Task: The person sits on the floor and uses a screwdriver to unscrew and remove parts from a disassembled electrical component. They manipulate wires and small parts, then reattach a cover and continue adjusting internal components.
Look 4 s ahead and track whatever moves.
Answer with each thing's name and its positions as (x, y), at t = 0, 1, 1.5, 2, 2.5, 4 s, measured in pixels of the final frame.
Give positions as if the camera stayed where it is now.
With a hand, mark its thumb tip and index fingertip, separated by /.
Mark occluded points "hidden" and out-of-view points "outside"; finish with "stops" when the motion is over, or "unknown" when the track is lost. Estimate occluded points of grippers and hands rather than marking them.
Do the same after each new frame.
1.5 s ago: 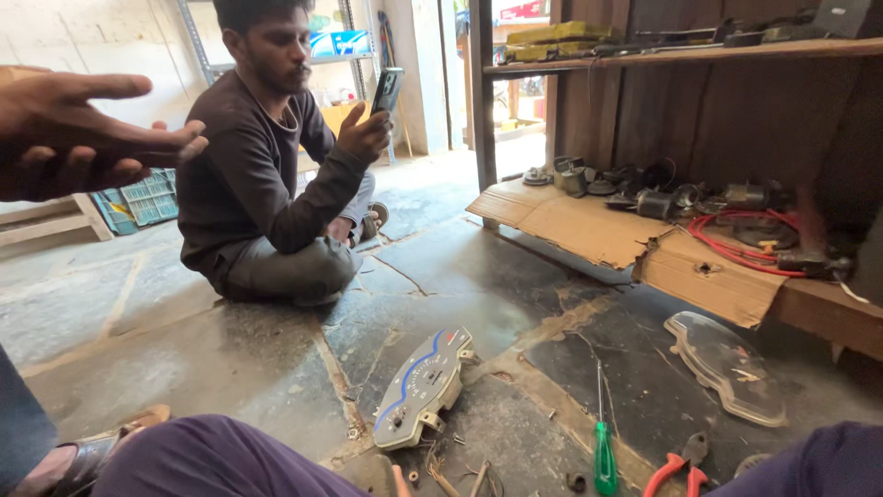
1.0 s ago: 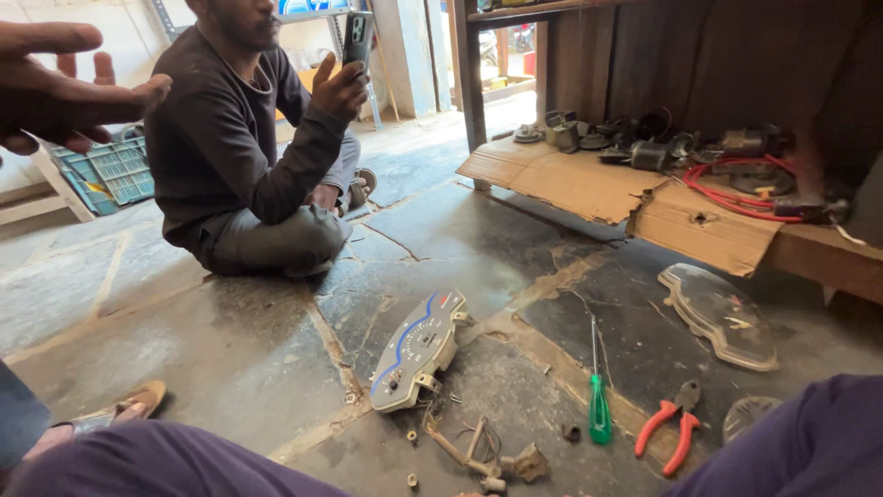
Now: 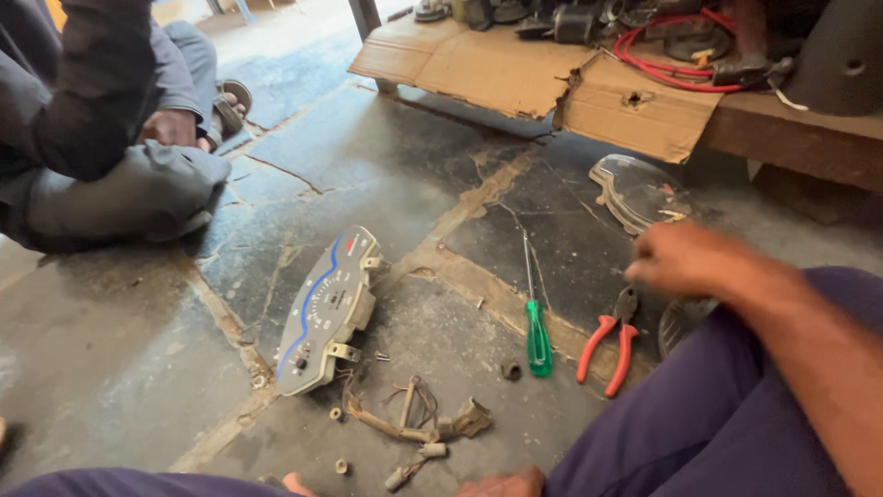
speedometer instrument cluster with wiring: (327, 311) (327, 311) (327, 311) (327, 311) (357, 279) (353, 266)
green-handled screwdriver: (533, 308) (533, 308) (533, 308) (533, 308) (533, 308) (529, 273)
left hand: outside/(552, 496) outside (566, 476)/(548, 469) (399, 382)/(391, 373) (368, 365)/(288, 273) (312, 279)/(317, 295)
right hand: (630, 279)/(636, 273) (553, 392)/(539, 354) (541, 379)/(537, 347) (507, 358)/(508, 317) (419, 448)/(414, 399) (540, 279)/(547, 245)

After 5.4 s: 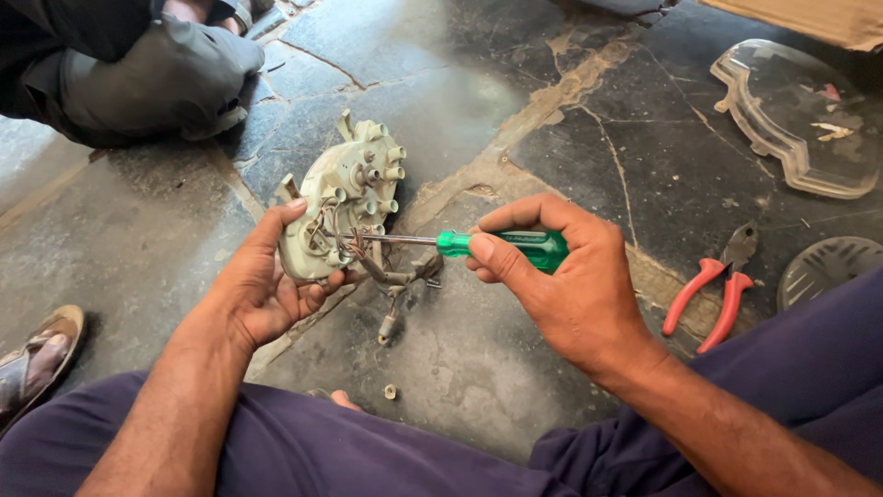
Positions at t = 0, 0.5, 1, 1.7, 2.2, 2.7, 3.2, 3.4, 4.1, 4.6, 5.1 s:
speedometer instrument cluster with wiring: (342, 204) (345, 200) (343, 197) (350, 200) (350, 202) (358, 193) (346, 192) (339, 191) (358, 198) stops
green-handled screwdriver: (455, 243) (460, 233) (451, 236) (459, 249) (452, 256) (456, 258) (444, 270) (435, 277) (437, 277) (446, 299) (448, 239)
left hand: (301, 204)/(334, 230) (301, 203)/(334, 228) (302, 202)/(336, 239) (311, 214)/(338, 247) (315, 216)/(337, 246) (332, 215)/(340, 239) (322, 196)/(346, 231) (332, 213)/(349, 240) (339, 241)/(348, 250) (345, 239)/(349, 255) (338, 215)/(349, 241)
right hand: (477, 244)/(483, 232) (483, 235)/(486, 224) (495, 218)/(485, 226) (475, 273)/(465, 243) (467, 274)/(456, 246) (468, 268)/(470, 240) (460, 274)/(452, 265) (447, 274)/(436, 274) (443, 288)/(425, 278) (454, 287)/(438, 292) (478, 230)/(482, 204)

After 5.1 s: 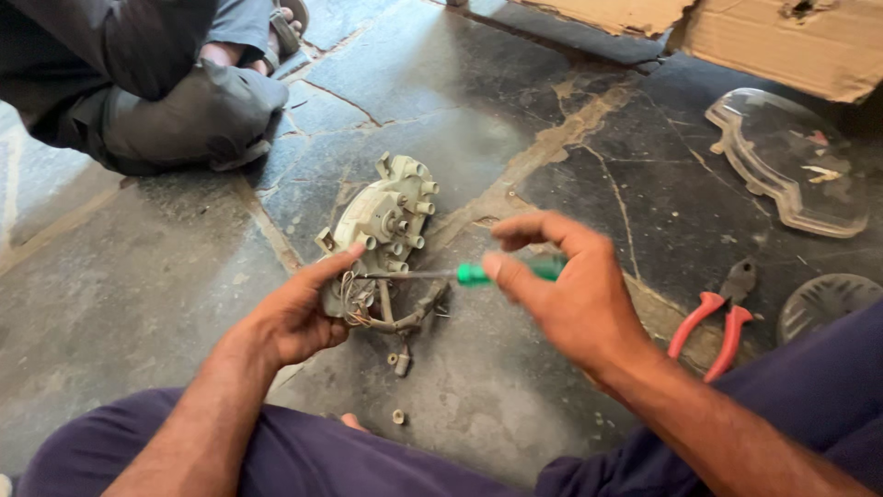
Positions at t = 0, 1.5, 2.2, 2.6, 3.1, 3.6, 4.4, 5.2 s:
speedometer instrument cluster with wiring: (378, 236) (370, 227) (373, 224) (376, 225) (377, 223) (373, 229) (380, 222) (406, 227)
green-handled screwdriver: (465, 275) (460, 250) (467, 237) (472, 249) (470, 239) (467, 239) (531, 348) (522, 387)
left hand: (357, 247)/(366, 271) (355, 252)/(371, 271) (355, 253)/(373, 269) (358, 253)/(374, 269) (360, 249)/(376, 267) (332, 219)/(376, 259) (365, 238)/(383, 262) (390, 242)/(383, 267)
right hand: (491, 265)/(494, 240) (506, 241)/(509, 255) (521, 240)/(517, 223) (537, 232)/(522, 260) (544, 223)/(526, 226) (519, 255)/(523, 208) (574, 382)/(567, 340) (400, 266)/(403, 283)

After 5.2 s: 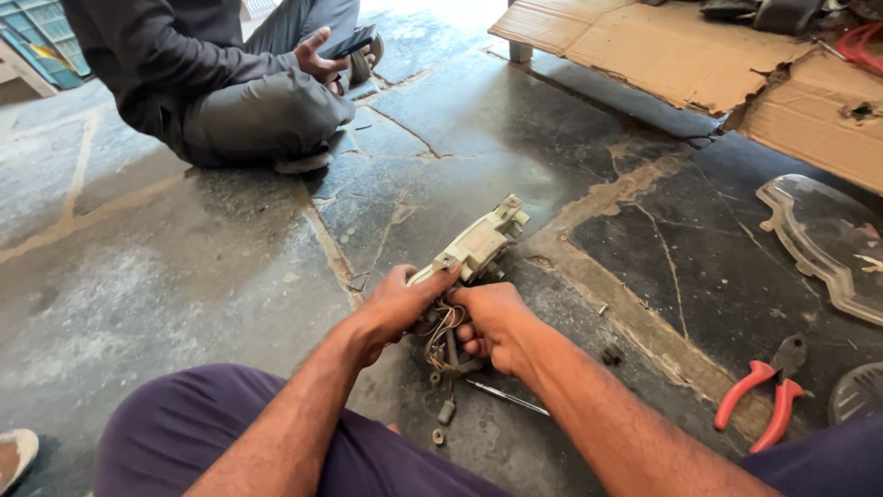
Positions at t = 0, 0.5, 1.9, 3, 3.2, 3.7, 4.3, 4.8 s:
speedometer instrument cluster with wiring: (466, 254) (468, 255) (466, 247) (461, 255) (457, 254) (454, 252) (450, 248) (447, 243)
left hand: (457, 265)/(437, 288) (461, 263)/(425, 273) (456, 254)/(457, 292) (445, 250)/(450, 286) (439, 244)/(446, 289) (435, 244)/(443, 291) (429, 238)/(440, 284) (429, 235)/(442, 283)
right hand: (451, 290)/(452, 307) (451, 287)/(458, 306) (465, 271)/(461, 293) (480, 296)/(483, 314) (527, 315)/(540, 322) (683, 257)/(661, 277) (572, 302)/(559, 292) (569, 302)/(548, 287)

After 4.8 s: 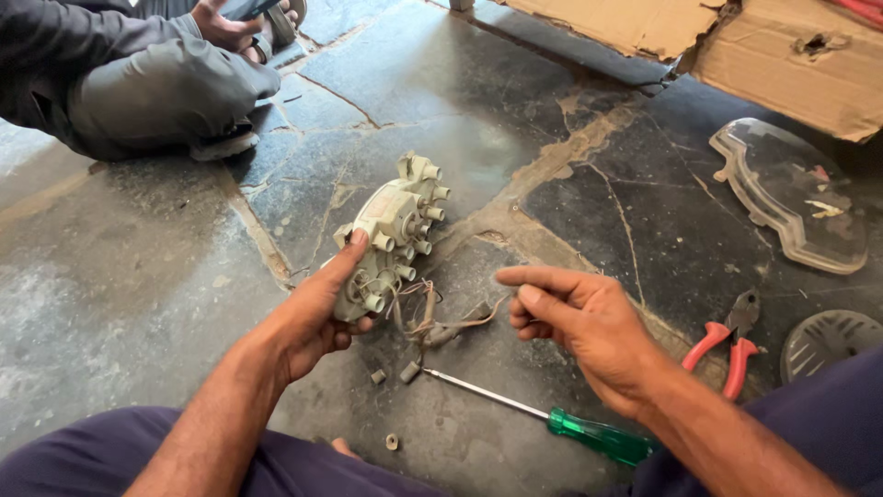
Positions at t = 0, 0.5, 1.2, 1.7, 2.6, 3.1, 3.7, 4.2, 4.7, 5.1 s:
green-handled screwdriver: (550, 418) (550, 418) (507, 403) (580, 357) (479, 362) (476, 363) (475, 364) (471, 358) (441, 336) (477, 358)
right hand: (521, 294)/(500, 276) (482, 350)/(466, 344) (495, 421)/(505, 385) (557, 304)/(538, 311) (473, 373)/(455, 344) (474, 375)/(455, 346) (471, 371)/(456, 347) (472, 358)/(454, 341) (486, 381)/(462, 349) (486, 350)/(460, 349)

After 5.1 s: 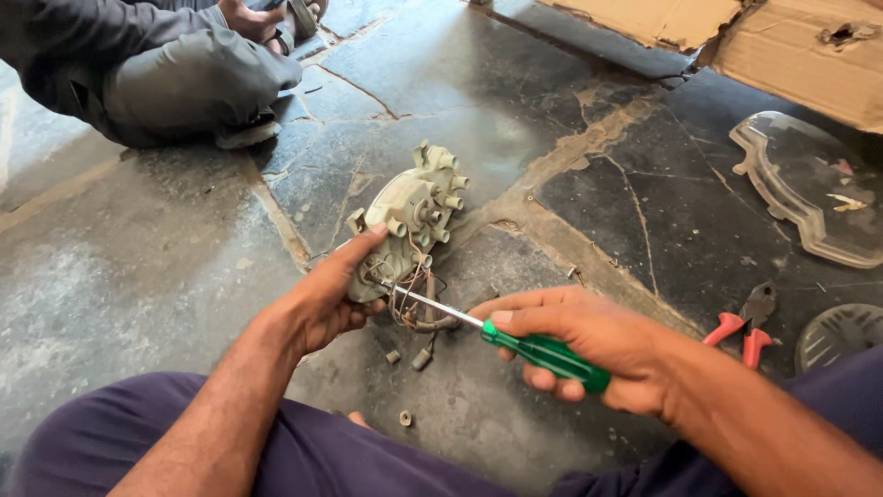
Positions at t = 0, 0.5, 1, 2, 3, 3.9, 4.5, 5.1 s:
green-handled screwdriver: (491, 330) (474, 328) (492, 347) (488, 268) (495, 275) (501, 272) (500, 289) (500, 282)
left hand: (380, 229)/(396, 259) (385, 230)/(395, 264) (386, 228)/(398, 261) (366, 216)/(397, 257) (368, 218)/(401, 263) stops
right hand: (500, 324)/(475, 324) (480, 317)/(471, 299) (491, 341)/(475, 327) (528, 269)/(519, 250) (525, 264)/(527, 242) (537, 281)/(540, 224) (527, 318)/(512, 281) (518, 298)/(512, 269)

